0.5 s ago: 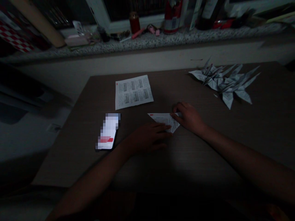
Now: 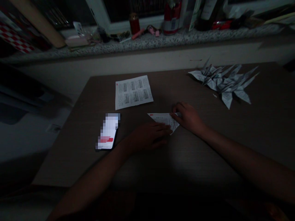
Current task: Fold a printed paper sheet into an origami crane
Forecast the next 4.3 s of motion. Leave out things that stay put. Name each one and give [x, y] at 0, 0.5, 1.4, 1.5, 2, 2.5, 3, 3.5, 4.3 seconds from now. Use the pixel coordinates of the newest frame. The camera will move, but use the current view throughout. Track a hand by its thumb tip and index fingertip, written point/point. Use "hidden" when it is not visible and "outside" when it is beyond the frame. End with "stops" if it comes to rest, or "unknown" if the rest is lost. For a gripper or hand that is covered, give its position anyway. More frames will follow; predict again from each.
left hand: [166, 143]/[173, 133] [167, 145]/[173, 133] [171, 145]/[176, 133] [171, 146]/[176, 133] stops
right hand: [172, 114]/[174, 113] [172, 114]/[174, 113] [179, 124]/[180, 125] [178, 129]/[180, 130] [177, 131]/[178, 132] [183, 115]/[184, 116] [188, 103]/[188, 105] [177, 132]/[169, 118] [181, 116]/[178, 101]

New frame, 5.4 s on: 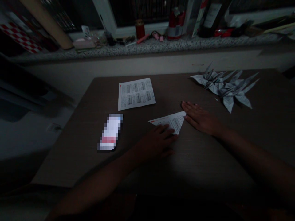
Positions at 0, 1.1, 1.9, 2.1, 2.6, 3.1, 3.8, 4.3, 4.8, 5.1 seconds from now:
folded printed origami paper: [171, 122] [167, 124] [168, 127] [169, 127] [169, 127] [170, 127] [168, 118] [173, 119] [171, 121] [170, 122]
left hand: [174, 153]/[178, 139] [167, 133]/[164, 119] [166, 137]/[167, 123] [166, 134]/[167, 125] [164, 137]/[167, 125] [164, 134]/[167, 126] [162, 122]/[162, 122] [165, 122]/[166, 121] [161, 124]/[168, 120] [161, 126]/[169, 118]
right hand: [186, 119]/[182, 104] [178, 144]/[170, 136] [180, 136]/[172, 128] [180, 134]/[173, 128] [181, 132]/[175, 128] [181, 132]/[174, 128] [179, 132]/[170, 124] [178, 130]/[170, 124] [181, 128]/[175, 126] [180, 128]/[176, 126]

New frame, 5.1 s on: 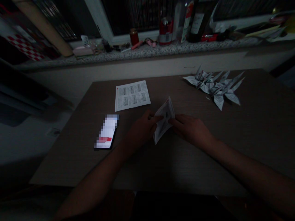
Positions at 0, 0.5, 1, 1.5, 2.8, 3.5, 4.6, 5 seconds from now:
folded printed origami paper: [164, 120] [164, 125] [165, 128] [165, 128] [167, 126] [166, 127] [174, 125] [174, 124]
left hand: [155, 124]/[162, 117] [160, 126]/[166, 120] [158, 126]/[162, 122] [156, 125]/[161, 122] [154, 122]/[161, 116] [155, 132]/[163, 124] [167, 138]/[168, 125] [165, 138]/[167, 124]
right hand: [174, 126]/[170, 125] [175, 126]/[169, 125] [176, 127]/[168, 124] [177, 125]/[170, 121] [180, 122]/[176, 118] [181, 128]/[171, 126] [171, 129]/[165, 118] [169, 133]/[165, 117]

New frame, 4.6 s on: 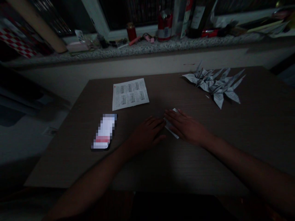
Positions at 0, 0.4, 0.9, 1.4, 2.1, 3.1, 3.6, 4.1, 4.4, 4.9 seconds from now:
folded printed origami paper: [173, 124] [173, 123] [176, 123] [168, 113] [168, 114] [164, 125] [165, 126] stops
left hand: [166, 137]/[167, 124] [164, 138]/[166, 123] [166, 137]/[167, 124] [165, 135]/[166, 124] [164, 134]/[165, 123] [159, 130]/[161, 119] [160, 131]/[165, 124] [165, 136]/[168, 124] [166, 138]/[168, 129] [166, 139]/[169, 131]
right hand: [170, 128]/[164, 117] [168, 132]/[164, 116] [176, 121]/[172, 106] [166, 137]/[162, 117] [176, 131]/[172, 114] [178, 132]/[169, 125] [181, 127]/[174, 123] [179, 124]/[174, 122] [175, 122]/[174, 122] [170, 121]/[173, 120]

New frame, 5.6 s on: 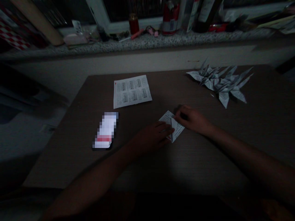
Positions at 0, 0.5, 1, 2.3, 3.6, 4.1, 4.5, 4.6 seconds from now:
left hand: [170, 141]/[175, 132] [170, 142]/[173, 132] [170, 142]/[174, 132] [167, 139]/[173, 132] [166, 154]/[173, 144] [167, 151]/[175, 136] [167, 151]/[175, 138] [167, 152]/[177, 141]

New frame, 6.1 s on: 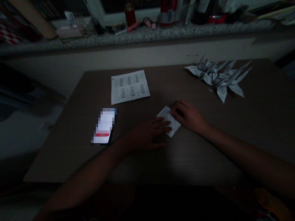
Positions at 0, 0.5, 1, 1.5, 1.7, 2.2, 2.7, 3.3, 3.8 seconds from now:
folded printed origami paper: [168, 121] [168, 120] [169, 121] [168, 121] [165, 117] [165, 116] [165, 116] [165, 116] [164, 118]
left hand: [166, 148]/[172, 131] [166, 146]/[173, 130] [165, 146]/[172, 131] [166, 145]/[172, 132] [166, 139]/[171, 125] [163, 141]/[170, 132] [164, 142]/[171, 132] [159, 133]/[166, 127] [154, 123]/[159, 117]
right hand: [172, 112]/[173, 113] [173, 126]/[175, 127] [177, 114]/[179, 115] [174, 118]/[171, 111] [172, 126]/[164, 112] [170, 130]/[165, 112] [172, 121]/[168, 104] [172, 124]/[164, 110] [172, 125]/[164, 112]

